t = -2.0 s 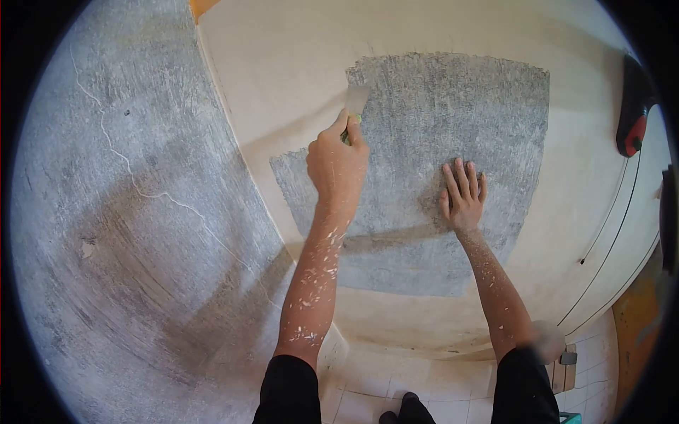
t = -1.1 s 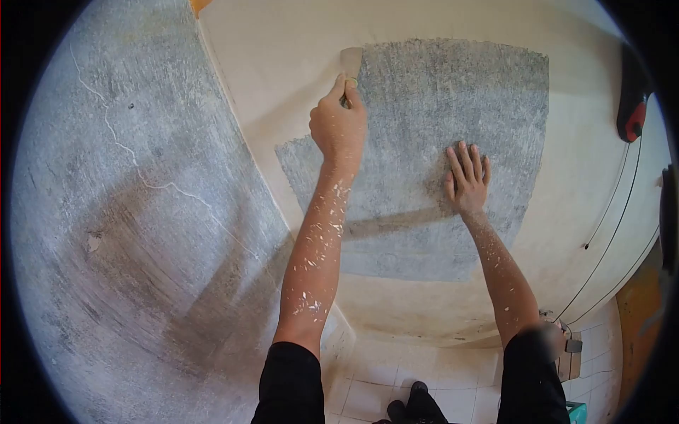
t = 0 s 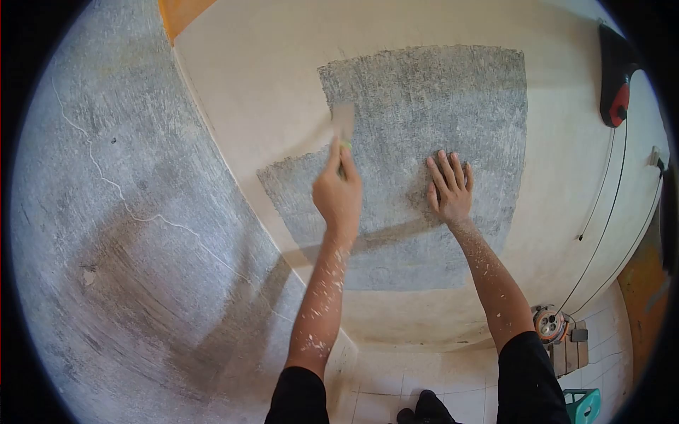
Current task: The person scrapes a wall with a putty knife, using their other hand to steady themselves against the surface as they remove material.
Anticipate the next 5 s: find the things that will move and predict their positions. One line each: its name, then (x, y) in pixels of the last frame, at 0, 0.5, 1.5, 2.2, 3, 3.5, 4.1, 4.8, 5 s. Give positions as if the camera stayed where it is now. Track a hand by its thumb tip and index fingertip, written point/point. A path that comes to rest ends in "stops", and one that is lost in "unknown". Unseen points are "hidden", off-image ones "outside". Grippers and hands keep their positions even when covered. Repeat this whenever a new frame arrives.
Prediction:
putty knife with green handle: (344, 139) (344, 70) (389, 89) (451, 101) (471, 82) (481, 80) (477, 74) (512, 95) (516, 86)
left hand: (346, 149)/(336, 137) (352, 78)/(340, 73) (395, 102)/(382, 93) (463, 112)/(442, 104) (484, 90)/(462, 89) (489, 88)/(469, 79) (486, 84)/(466, 74) (521, 106)/(501, 94) (528, 101)/(511, 89)
right hand: (433, 182)/(430, 159) (433, 182)/(431, 160) (431, 185)/(430, 161) (496, 170)/(496, 148) (497, 172)/(496, 150) (496, 172)/(495, 150) (497, 175)/(495, 151) stops

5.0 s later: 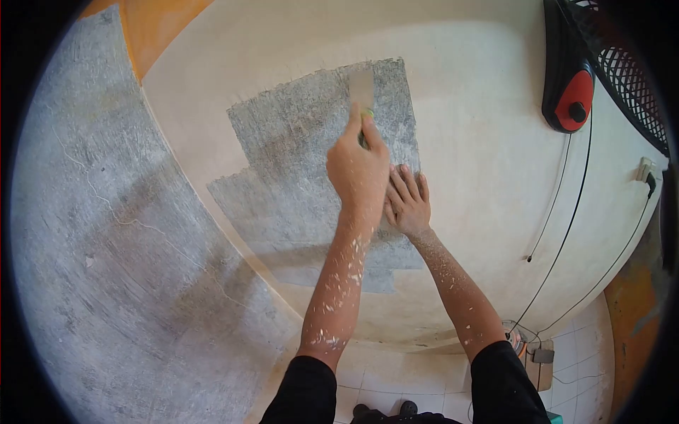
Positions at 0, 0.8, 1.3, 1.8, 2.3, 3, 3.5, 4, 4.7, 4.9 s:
putty knife with green handle: (363, 107) (396, 96) (352, 159) (283, 239) (249, 226) (241, 193) (245, 205) (234, 189) (238, 189) (246, 203)
left hand: (372, 122)/(362, 110) (400, 112)/(387, 104) (354, 169)/(344, 155) (285, 247)/(278, 237) (250, 235)/(246, 224) (241, 201)/(238, 193) (244, 211)/(242, 205) (235, 197)/(230, 186) (240, 196)/(235, 187) (245, 208)/(241, 199)
right hand: (386, 196)/(383, 173) (406, 214)/(403, 192) (405, 214)/(400, 192) (402, 213)/(403, 189) (381, 248)/(402, 229) (386, 250)/(406, 234) (380, 249)/(406, 234) (375, 248)/(406, 235) (341, 261)/(368, 243) (331, 264)/(352, 244)

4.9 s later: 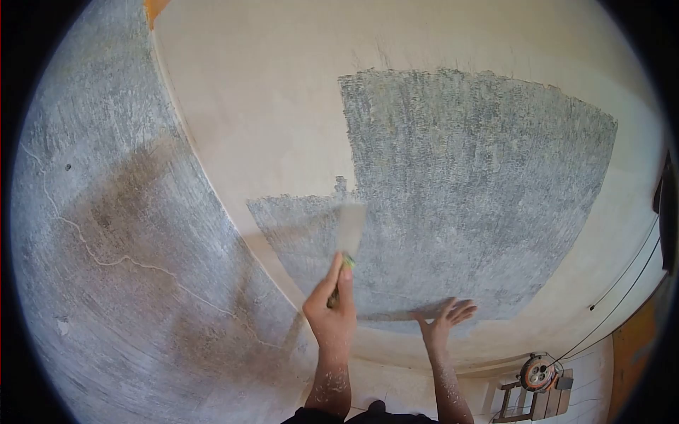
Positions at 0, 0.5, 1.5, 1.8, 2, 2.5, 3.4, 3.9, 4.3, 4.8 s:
putty knife with green handle: (346, 255) (336, 228) (340, 242) (343, 228) (339, 255) (339, 227) (337, 232) (348, 254) (349, 244) (332, 187)
left hand: (344, 265)/(334, 247) (339, 248)/(328, 230) (339, 261)/(333, 243) (344, 249)/(338, 225) (341, 270)/(335, 249) (340, 248)/(330, 228) (342, 252)/(334, 233) (350, 267)/(343, 248) (353, 257)/(343, 236) (335, 205)/(327, 185)
right hand: (412, 314)/(455, 298) (394, 314)/(412, 298) (392, 316)/(419, 299) (382, 313)/(419, 299) (383, 317)/(419, 299) (384, 321)/(417, 301) (387, 328)/(414, 302) stops

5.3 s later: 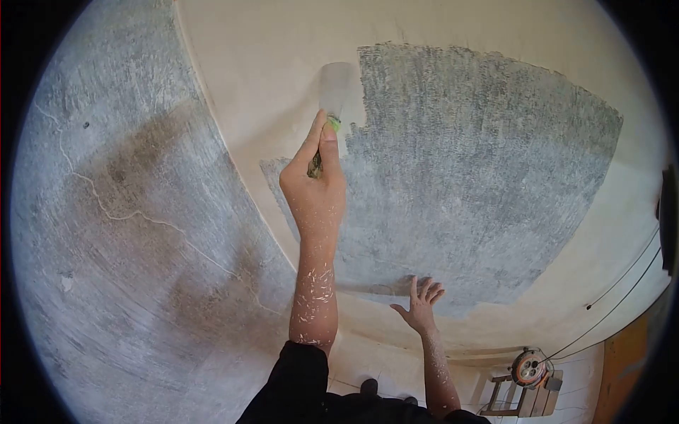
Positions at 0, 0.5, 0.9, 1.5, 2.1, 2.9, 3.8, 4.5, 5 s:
putty knife with green handle: (330, 119) (327, 117) (333, 182) (334, 173) (341, 214) (366, 218) (372, 197) (358, 169) (360, 166)
left hand: (335, 140)/(322, 124) (329, 137)/(317, 122) (333, 195)/(327, 181) (333, 187)/(330, 171) (330, 224)/(326, 207) (356, 233)/(363, 227) (334, 245)/(315, 215) stops
right hand: (391, 307)/(414, 278) (392, 305)/(413, 277) (391, 306)/(413, 279) (390, 307)/(414, 277) (391, 311)/(417, 280) (347, 243)/(369, 220) (358, 220)/(364, 191) (349, 194)/(351, 163) (350, 187)/(357, 160)

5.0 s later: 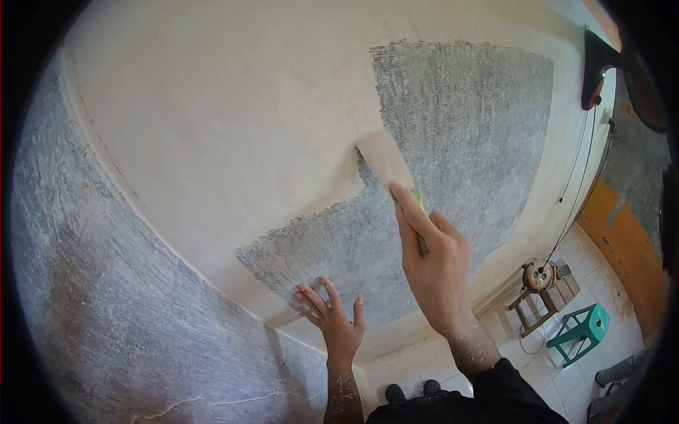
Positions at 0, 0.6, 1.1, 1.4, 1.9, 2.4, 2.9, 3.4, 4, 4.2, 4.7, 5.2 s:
putty knife with green handle: (404, 191) (397, 185) (395, 194) (388, 201) (407, 203) (420, 201) (410, 194) (389, 162) (401, 185) (395, 177) (408, 172) (399, 148)
right hand: (401, 220)/(399, 186) (401, 215)/(392, 180) (391, 226)/(388, 191) (388, 232)/(382, 196) (404, 228)/(400, 196) (418, 227)/(415, 197) (407, 224)/(403, 189) (397, 193)/(384, 160) (408, 214)/(395, 182) (404, 206)/(392, 174) (413, 201)/(404, 168) (401, 177)/(391, 144)

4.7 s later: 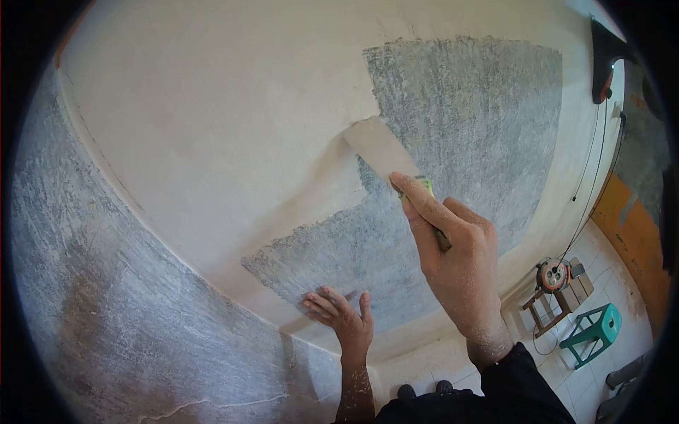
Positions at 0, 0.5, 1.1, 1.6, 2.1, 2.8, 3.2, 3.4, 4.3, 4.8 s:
putty knife with green handle: (408, 180) (397, 156) (419, 168) (410, 169) (395, 160) (394, 190) (392, 177) (392, 168) (412, 181) (413, 179)
right hand: (415, 211)/(404, 177) (401, 186)/(389, 152) (419, 203)/(409, 165) (419, 202)/(407, 171) (401, 200)/(389, 164) (395, 208)/(382, 173) (397, 201)/(384, 168) (399, 200)/(384, 169) (413, 198)/(405, 164) (415, 195)/(406, 163)

